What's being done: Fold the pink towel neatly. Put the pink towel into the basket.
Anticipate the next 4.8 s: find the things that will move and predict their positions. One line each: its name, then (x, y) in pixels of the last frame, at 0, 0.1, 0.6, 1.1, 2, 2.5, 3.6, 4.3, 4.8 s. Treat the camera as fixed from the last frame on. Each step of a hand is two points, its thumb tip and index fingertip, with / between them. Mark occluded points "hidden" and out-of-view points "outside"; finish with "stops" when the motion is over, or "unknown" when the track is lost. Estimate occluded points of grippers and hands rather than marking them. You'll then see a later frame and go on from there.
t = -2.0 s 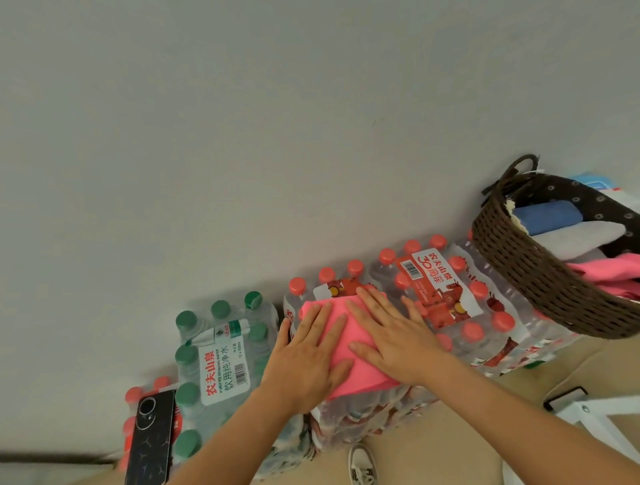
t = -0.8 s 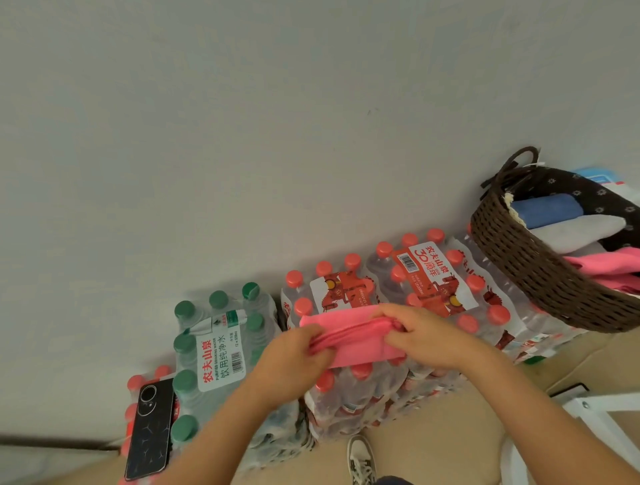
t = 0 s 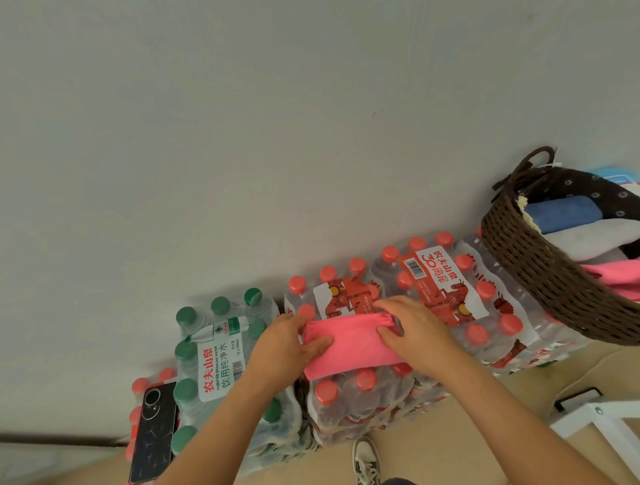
pink towel: (352, 345) (353, 346) (347, 299) (345, 324) (351, 339) (388, 336) (575, 210) (581, 227) (576, 227)
left hand: (330, 334)/(311, 333) (332, 342)/(322, 329) (316, 325)/(315, 307) (326, 318)/(319, 296) (321, 336)/(305, 315) (360, 306)/(360, 318) (543, 222)/(571, 207) (575, 237)/(569, 237) (592, 232)/(583, 222)
right hand: (376, 324)/(372, 297) (377, 326)/(367, 304) (380, 309)/(367, 291) (362, 314)/(364, 304) (384, 336)/(396, 299) (383, 357)/(381, 315) (626, 206)/(617, 197) (629, 224)/(615, 220) (604, 227)/(603, 219)

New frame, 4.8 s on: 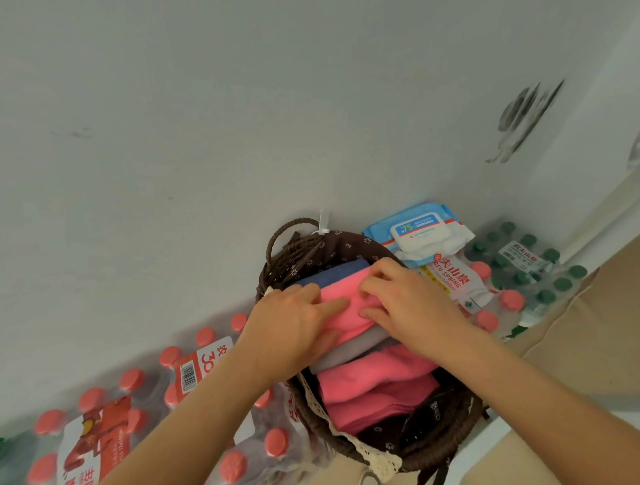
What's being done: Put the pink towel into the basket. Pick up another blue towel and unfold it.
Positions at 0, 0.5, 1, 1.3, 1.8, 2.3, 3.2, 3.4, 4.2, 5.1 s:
left hand: (337, 326)/(343, 305) (350, 317)/(356, 288) (368, 318)/(371, 316) (427, 425)/(458, 432) outside outside outside outside unknown
right hand: (358, 312)/(365, 297) (361, 312)/(362, 301) (414, 308)/(408, 300) (512, 460)/(497, 455) outside outside outside outside outside (223, 361)/(225, 344)

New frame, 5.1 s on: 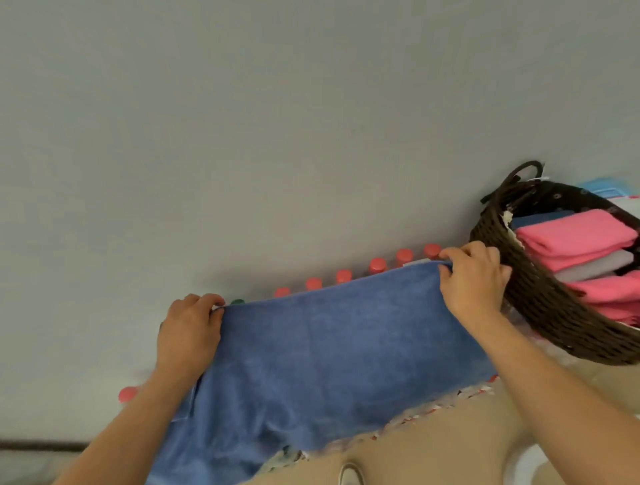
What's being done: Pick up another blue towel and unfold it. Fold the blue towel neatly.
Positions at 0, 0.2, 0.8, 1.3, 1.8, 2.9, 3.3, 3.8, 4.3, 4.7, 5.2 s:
blue yoga fitness towel: (335, 365) (340, 352) (388, 346) (397, 340) (416, 331) (348, 333) (278, 350) (204, 354) (198, 359) (138, 378) (188, 374)
left hand: (210, 312)/(218, 306) (266, 315)/(278, 305) (417, 263)/(412, 267) (431, 267)/(424, 269) (426, 237)/(415, 234) (302, 329)/(319, 318) (164, 421)/(168, 394) (126, 366)/(125, 387) (140, 393)/(134, 368) (101, 409)/(116, 368) (131, 345)/(151, 332)
right hand: (446, 269)/(445, 258) (447, 279)/(459, 255) (480, 329)/(491, 319) (485, 320)/(495, 312) (516, 351)/(521, 346) (375, 312)/(383, 288) (232, 346)/(205, 319) (191, 318)/(190, 321) (170, 342)/(179, 309) (81, 452)/(123, 369) (141, 411)/(130, 416)

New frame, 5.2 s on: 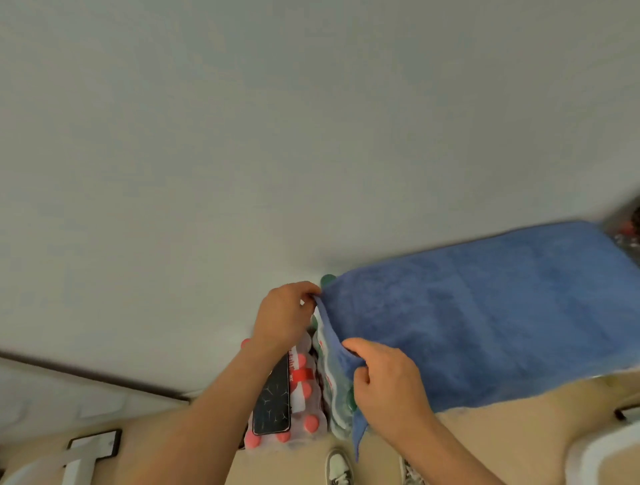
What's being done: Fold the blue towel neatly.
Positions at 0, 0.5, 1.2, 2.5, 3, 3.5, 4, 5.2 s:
blue yoga fitness towel: (475, 320) (482, 318) (574, 318) (552, 309) (552, 307) (581, 297) (589, 295) (633, 307)
left hand: (307, 296)/(319, 286) (278, 268)/(290, 263) (460, 210)/(465, 204) (552, 230)/(555, 230) (572, 219)/(562, 225) (598, 210)/(595, 207) (611, 209)/(615, 215) (605, 171)/(615, 175)
right hand: (359, 355)/(343, 359) (388, 400)/(375, 391) (633, 358)/(608, 361) (584, 226)/(579, 224) (589, 223)/(586, 231) (595, 222)/(597, 215) (610, 218)/(613, 213) outside

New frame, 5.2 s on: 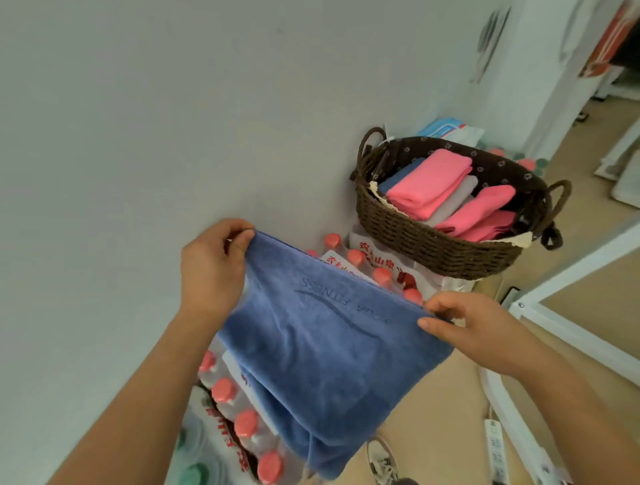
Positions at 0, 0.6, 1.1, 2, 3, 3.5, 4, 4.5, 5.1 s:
blue yoga fitness towel: (325, 345) outside (283, 400) (292, 369) (292, 375) (307, 375) (323, 369) (334, 390) (320, 375)
left hand: (245, 228)/(253, 229) outside (153, 370)/(161, 373) (158, 370)/(151, 369) outside/(290, 445) (368, 415)/(362, 379) (335, 484)/(334, 470) outside (326, 469)/outside
right hand: (418, 322)/(425, 328) (464, 412)/(444, 345) (332, 271)/(325, 269) (295, 262)/(303, 247) (382, 360)/(388, 366) (388, 326)/(396, 318) (414, 314)/(408, 303) (440, 336)/(423, 318) outside/(324, 454)

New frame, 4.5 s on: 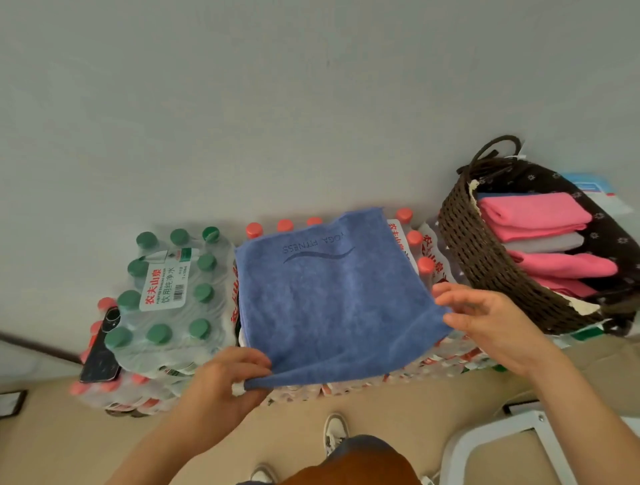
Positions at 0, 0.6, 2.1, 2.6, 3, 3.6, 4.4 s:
blue yoga fitness towel: (330, 300) (329, 279) (320, 261) (321, 258) (331, 193) (332, 261) (334, 260)
left hand: (271, 384)/(277, 381) (293, 330)/(273, 345) (243, 242)/(235, 250) (255, 240)/(250, 239) (237, 230)/(240, 210) (260, 319)/(264, 302) (271, 298)/(265, 303)
right hand: (441, 319)/(436, 307) (292, 354)/(295, 329) (373, 211)/(377, 206) (384, 220)/(382, 216) (419, 191)/(409, 181) (403, 293)/(405, 279) (417, 282)/(415, 284)

